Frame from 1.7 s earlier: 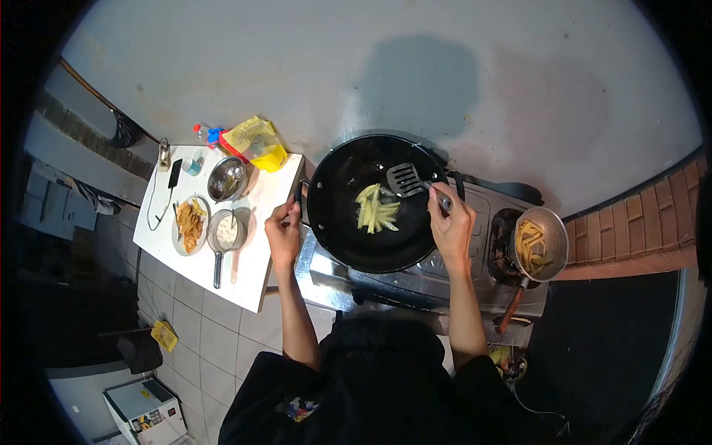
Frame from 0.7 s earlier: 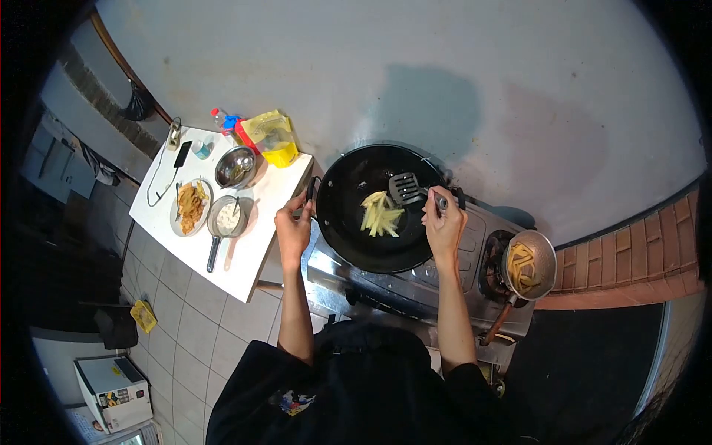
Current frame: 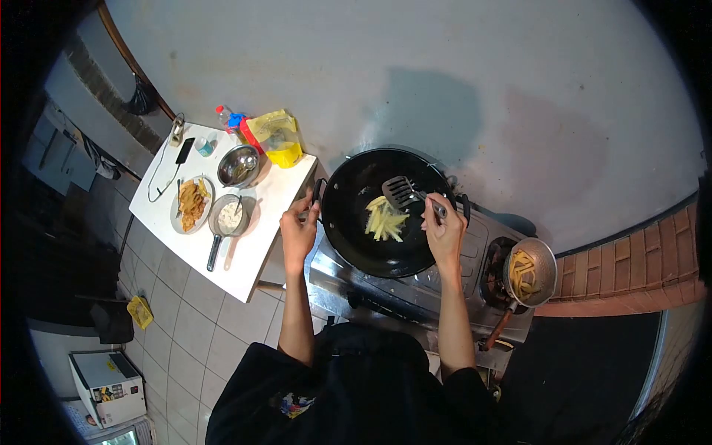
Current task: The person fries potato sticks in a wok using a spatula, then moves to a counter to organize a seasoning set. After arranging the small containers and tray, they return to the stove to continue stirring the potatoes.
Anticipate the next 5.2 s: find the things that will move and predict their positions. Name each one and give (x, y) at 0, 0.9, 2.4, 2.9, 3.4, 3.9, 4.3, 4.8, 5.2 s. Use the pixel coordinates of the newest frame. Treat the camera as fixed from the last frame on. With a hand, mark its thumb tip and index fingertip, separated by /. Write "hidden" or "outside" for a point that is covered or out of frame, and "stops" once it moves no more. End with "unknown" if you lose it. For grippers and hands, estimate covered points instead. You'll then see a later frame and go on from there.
slotted metal spatula: (411, 195) (415, 203) (434, 220) (435, 219) (413, 233) (405, 226) (403, 224) (401, 207) (387, 213)
right hand: (427, 203)/(428, 196) (428, 208)/(430, 201) (457, 236)/(459, 231) (453, 236)/(457, 230) (458, 224)/(455, 236) (444, 224)/(439, 233) (440, 220)/(435, 232) (427, 213)/(426, 218) (411, 218)/(414, 220)

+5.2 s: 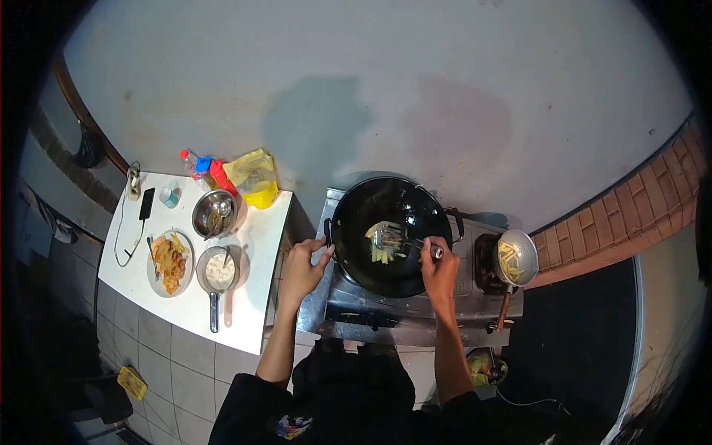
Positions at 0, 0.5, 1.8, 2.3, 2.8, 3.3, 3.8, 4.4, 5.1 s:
slotted metal spatula: (400, 240) (396, 237) (408, 260) (399, 244) (401, 244) (406, 242) (405, 245) (423, 242) (415, 237)
right hand: (425, 241)/(426, 241) (416, 247)/(418, 244) (442, 259)/(436, 261) (440, 244)/(431, 249) (436, 241)/(427, 253) (443, 240)/(434, 251) (437, 241)/(431, 254) (456, 242)/(449, 249) (438, 241)/(438, 241)

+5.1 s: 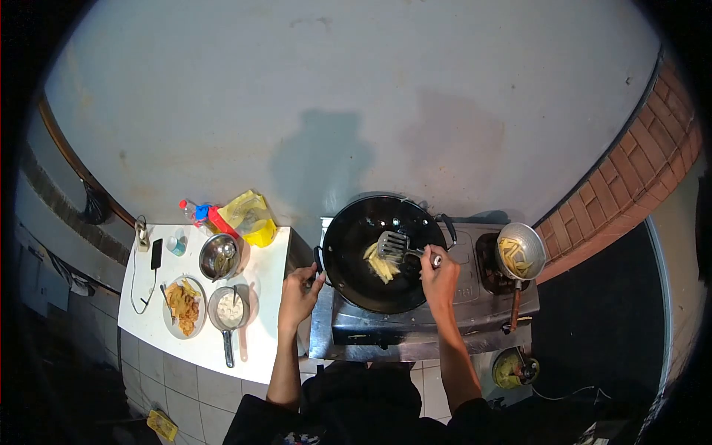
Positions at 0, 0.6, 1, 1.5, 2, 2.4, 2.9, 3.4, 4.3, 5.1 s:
slotted metal spatula: (404, 250) (420, 249) (434, 265) (452, 287) (457, 254) (445, 251) (435, 253) (422, 251) (424, 252) (419, 256)
left hand: (323, 276)/(316, 266) (322, 274)/(316, 268) (319, 269)/(313, 259) (319, 262)/(313, 257) (317, 261)/(310, 258) (320, 264)/(310, 259) (320, 263)/(310, 258) (319, 271)/(309, 261) stops
right hand: (427, 249)/(427, 250) (443, 257)/(444, 253) (462, 289)/(462, 277) (479, 309)/(481, 298) (494, 277)/(496, 272) (496, 238)/(494, 240) (457, 236)/(457, 238) (440, 241)/(440, 242) stops

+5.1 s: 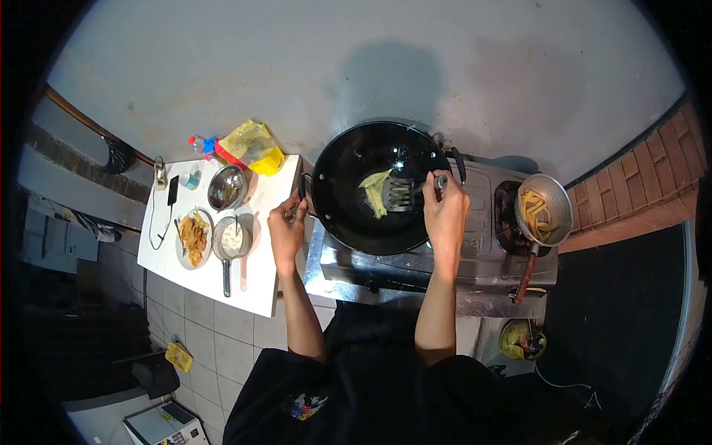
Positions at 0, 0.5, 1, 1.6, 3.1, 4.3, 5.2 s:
slotted metal spatula: (411, 192) (416, 194) (414, 196) (412, 192) (398, 189) (391, 188) (389, 182)
right hand: (431, 176)/(433, 179) (436, 177)/(440, 182) (437, 178)/(440, 185) (435, 175)/(438, 183) (429, 174)/(429, 179) (420, 173)/(422, 175) (413, 169)/(415, 168)

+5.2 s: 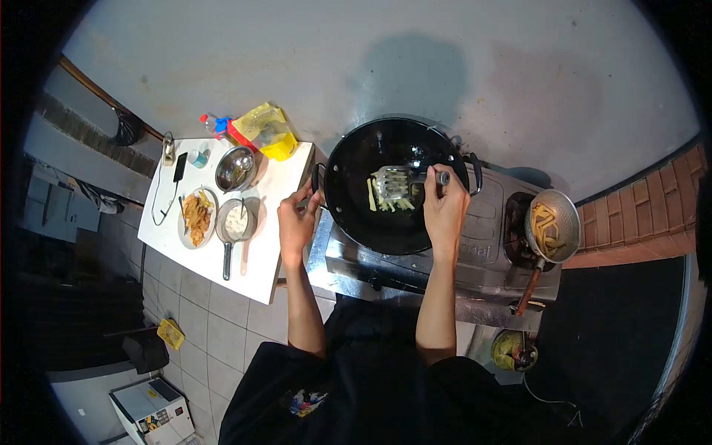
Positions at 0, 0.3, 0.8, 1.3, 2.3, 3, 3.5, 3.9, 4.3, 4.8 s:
slotted metal spatula: (406, 181) (402, 188) (402, 191) (403, 192) (395, 191) (391, 186) (396, 185) (398, 176) (403, 169) (400, 182)
right hand: (432, 171)/(433, 170) (427, 172)/(428, 175) (424, 172)/(426, 177) (426, 172)/(428, 178) (408, 174)/(415, 174) (401, 177)/(403, 173) (412, 174)/(415, 169) (411, 177)/(414, 168) (419, 174)/(424, 163) (412, 175)/(416, 168)

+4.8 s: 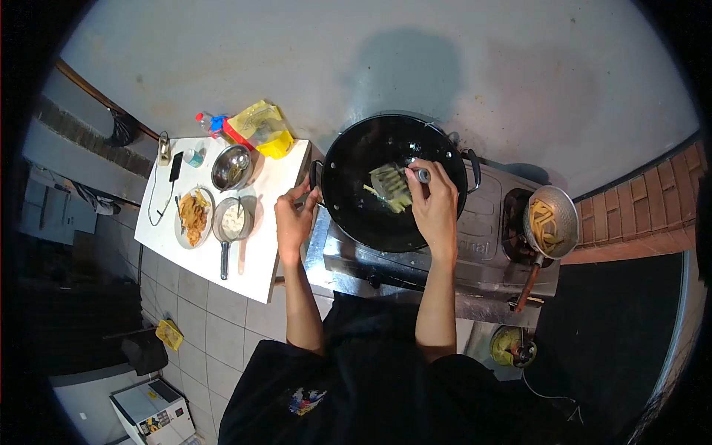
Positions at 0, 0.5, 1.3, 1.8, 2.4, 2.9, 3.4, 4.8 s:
slotted metal spatula: (398, 179) (403, 174) (403, 182) (413, 181) (408, 190) (408, 190) (406, 190) (384, 189)
right hand: (411, 172)/(415, 165) (417, 170)/(419, 164) (418, 171)/(421, 167) (433, 169)/(436, 167) (423, 175)/(429, 174) (422, 177)/(428, 174) (419, 177)/(424, 174) (388, 181)/(390, 173)

